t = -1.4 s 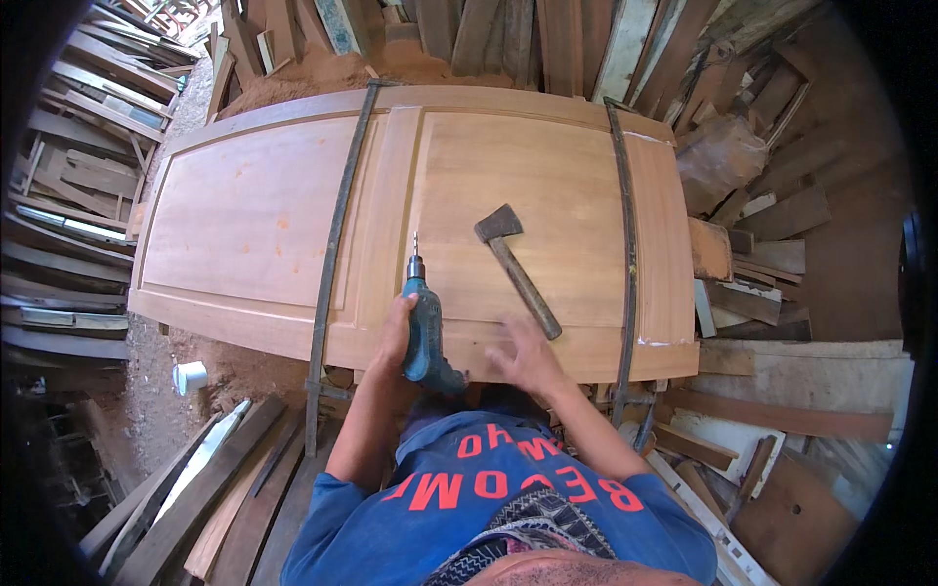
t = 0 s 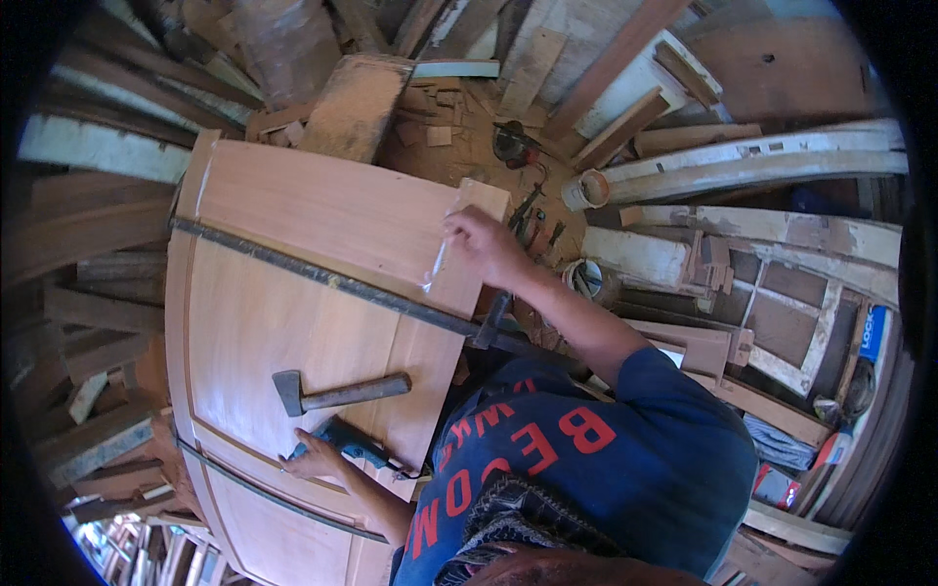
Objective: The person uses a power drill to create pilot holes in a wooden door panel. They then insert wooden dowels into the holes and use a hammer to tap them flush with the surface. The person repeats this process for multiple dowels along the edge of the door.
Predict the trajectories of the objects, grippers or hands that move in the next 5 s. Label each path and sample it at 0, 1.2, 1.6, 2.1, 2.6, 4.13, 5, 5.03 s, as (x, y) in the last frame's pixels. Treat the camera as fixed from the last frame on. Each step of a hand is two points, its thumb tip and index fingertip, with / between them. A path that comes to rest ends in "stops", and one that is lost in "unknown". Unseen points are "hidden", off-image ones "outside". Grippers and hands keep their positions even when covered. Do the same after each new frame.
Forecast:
teal power drill: (340, 435) hidden hidden (322, 440) stops
small dark wooden block: hidden (479, 171) (479, 171) (479, 171) (479, 171) (493, 340) (232, 416) (229, 411)
left hand: (295, 428)/(277, 456) (380, 189)/(337, 195) (383, 187)/(339, 191) (377, 195)/(339, 196) (366, 209)/(327, 217) (503, 377)/(456, 362) (239, 427)/(214, 414) (234, 422)/(210, 409)
right hand: (455, 239)/(449, 225) (474, 215)/(475, 214) (544, 279)/(544, 282) (524, 254)/(527, 255) (485, 199)/(489, 190) (480, 374)/(467, 340) (348, 384)/(334, 363) (348, 383)/(335, 363)

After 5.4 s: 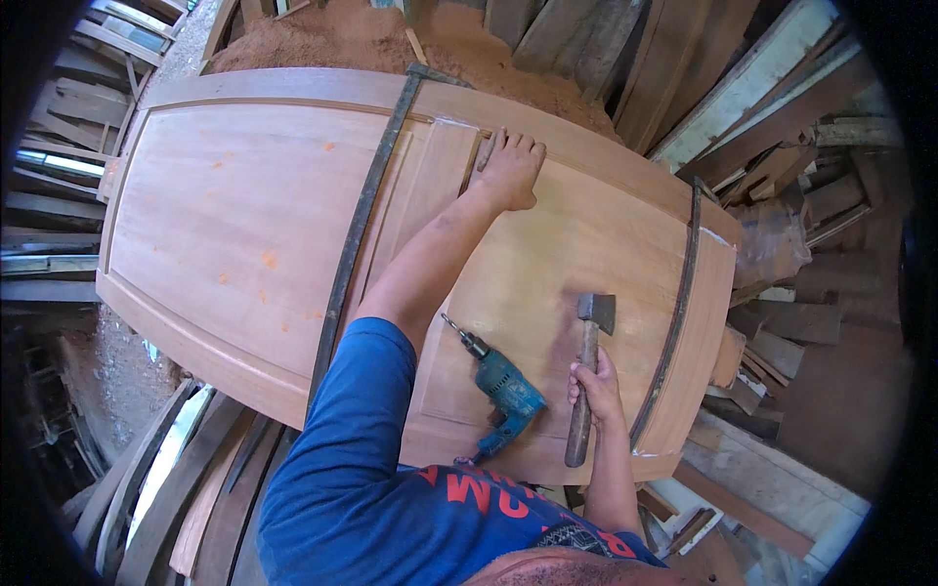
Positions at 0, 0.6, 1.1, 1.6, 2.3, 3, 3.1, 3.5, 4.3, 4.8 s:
hatchet with wooden handle: (588, 363) (604, 247) (540, 220) (558, 220) (561, 253) (572, 284) (569, 283) (559, 285) stops
small dark wooden block: (542, 217) (519, 158) (522, 159) (517, 158) (513, 183) (293, 228) (293, 228) (293, 229) (289, 254) (289, 254)
left hand: (523, 188)/(537, 153) (514, 178)/(524, 136) (513, 177)/(524, 137) (510, 173)/(522, 136) (505, 199)/(516, 156) (313, 225)/(273, 224) (315, 225)/(271, 223) (316, 232)/(271, 219) (396, 403)/(368, 378) (413, 412)/(381, 382)
right hand: (572, 365)/(581, 358) (591, 239)/(599, 237) (535, 205)/(545, 201) (544, 209)/(554, 205) (549, 250)/(556, 244) (559, 285)/(571, 276) (557, 283)/(572, 277) (550, 282)/(575, 276) (598, 379)/(606, 369) (580, 420)/(583, 411)

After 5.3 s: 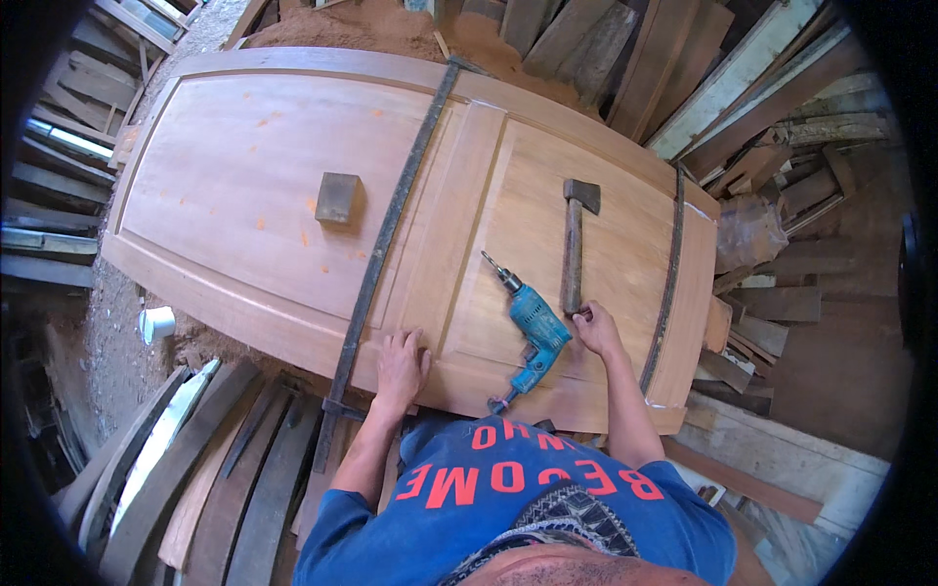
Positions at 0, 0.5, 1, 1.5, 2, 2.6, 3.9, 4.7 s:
left hand: (426, 354)/(419, 330) (419, 329)/(416, 310) (420, 333)/(412, 312) (414, 338)/(395, 314) (428, 346)/(408, 320) stops
right hand: (577, 317)/(583, 311) (574, 322)/(582, 311) (609, 362)/(612, 361) (572, 252)/(569, 239) (511, 130)/(509, 112) (510, 133)/(508, 124) (484, 121)/(477, 111) (506, 134)/(501, 126)

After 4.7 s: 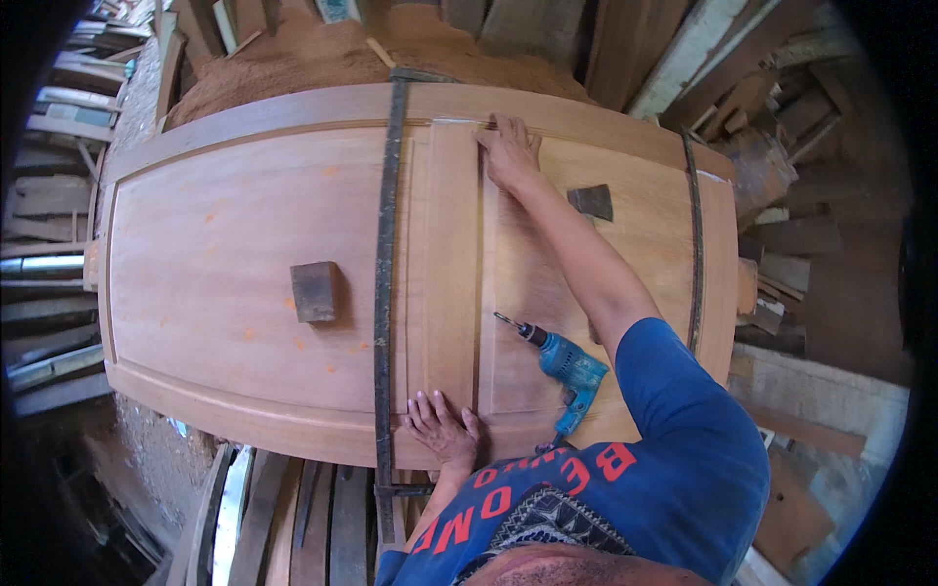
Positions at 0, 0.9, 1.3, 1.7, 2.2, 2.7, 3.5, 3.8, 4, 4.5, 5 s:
teal power drill: (570, 363) (568, 358) (578, 364) (583, 442) (479, 544) (458, 536) (450, 531) (445, 528) (442, 528) (445, 527) (447, 519)
left hand: (464, 410)/(434, 392) (485, 469)/(466, 459) (489, 488)/(480, 478) (541, 513)/(521, 504) (536, 524)/(518, 503) (510, 517)/(495, 497) (498, 523)/(481, 491) (491, 520)/(476, 486) (488, 522)/(475, 487) (487, 519)/(471, 486) (484, 516)/(469, 481)
right hand: (488, 151)/(479, 140) (559, 396)/(571, 383) (577, 376)/(573, 371) (613, 447)/(618, 429) (560, 514)/(562, 489) (549, 510)/(547, 484) (554, 499)/(545, 479) (545, 493)/(537, 475) (546, 493)/(536, 476) (541, 491)/(534, 475) (542, 482)/(531, 465)

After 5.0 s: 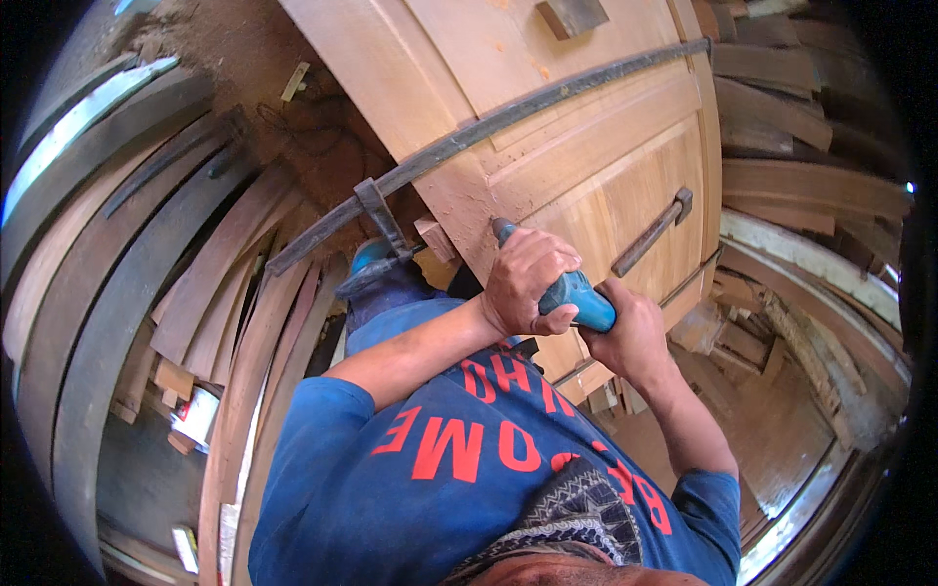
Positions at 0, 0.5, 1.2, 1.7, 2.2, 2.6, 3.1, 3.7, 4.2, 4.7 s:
teal power drill: (557, 286) (555, 282) (543, 252) (542, 251) (775, 255) (841, 173) (777, 117) (764, 108) stops
left hand: (584, 312)/(575, 265) (579, 311)/(567, 263) (551, 258)/(547, 228) (520, 221)/(526, 208) (805, 189)/(792, 142) (863, 138)/(836, 128) (800, 101)/(776, 98) (779, 82)/(765, 76) (780, 84)/(764, 79) (774, 70)/(757, 68)
right hand: (588, 323)/(597, 299) (584, 320)/(593, 295) (568, 288)/(576, 270) (569, 297)/(573, 281) (757, 333)/(767, 303) (836, 210)/(829, 208) (772, 135)/(769, 144) (762, 129)/(760, 140) (763, 137)/(759, 143) (767, 138)/(764, 145)

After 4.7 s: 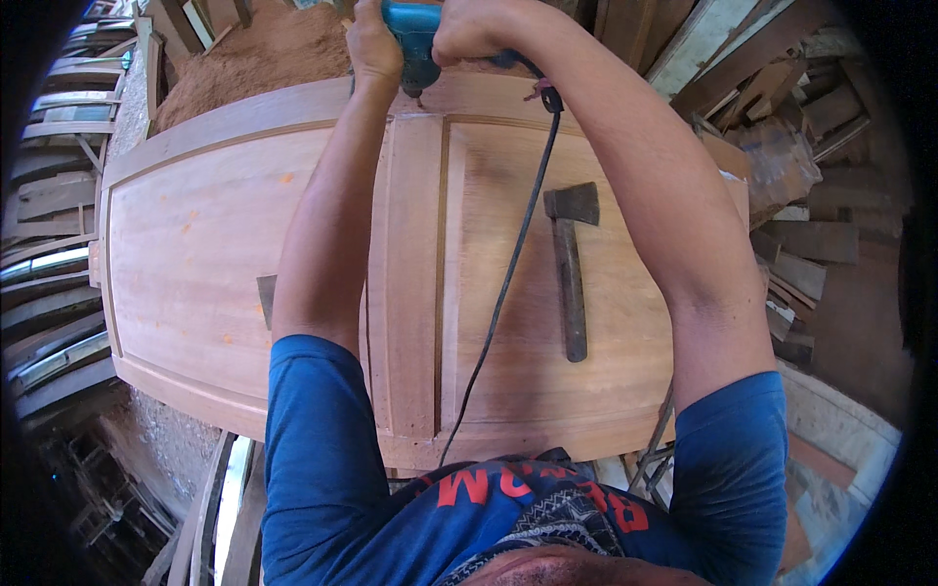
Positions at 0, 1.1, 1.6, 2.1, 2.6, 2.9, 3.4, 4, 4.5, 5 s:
teal power drill: (413, 34) (411, 47) (414, 49) (423, 59) (430, 38) (600, 108) (714, 505) (692, 555) (709, 493) (716, 469)
left hand: outside/(383, 4) (359, 13)/(378, 21) (370, 13)/(396, 30) (385, 17)/(403, 37) outside/(414, 20) (576, 6)/(531, 46) (729, 533)/(727, 513) (695, 573)/(700, 556) (724, 508)/(717, 490) (732, 483)/(724, 464)
right hand: (455, 58)/(475, 62) (456, 72)/(467, 72) (453, 72)/(469, 70) (453, 83)/(473, 82) (458, 74)/(482, 67) (587, 199)/(602, 172) (675, 533)/(690, 513) (660, 571)/(671, 562) (686, 517)/(691, 511) (698, 496)/(701, 492)

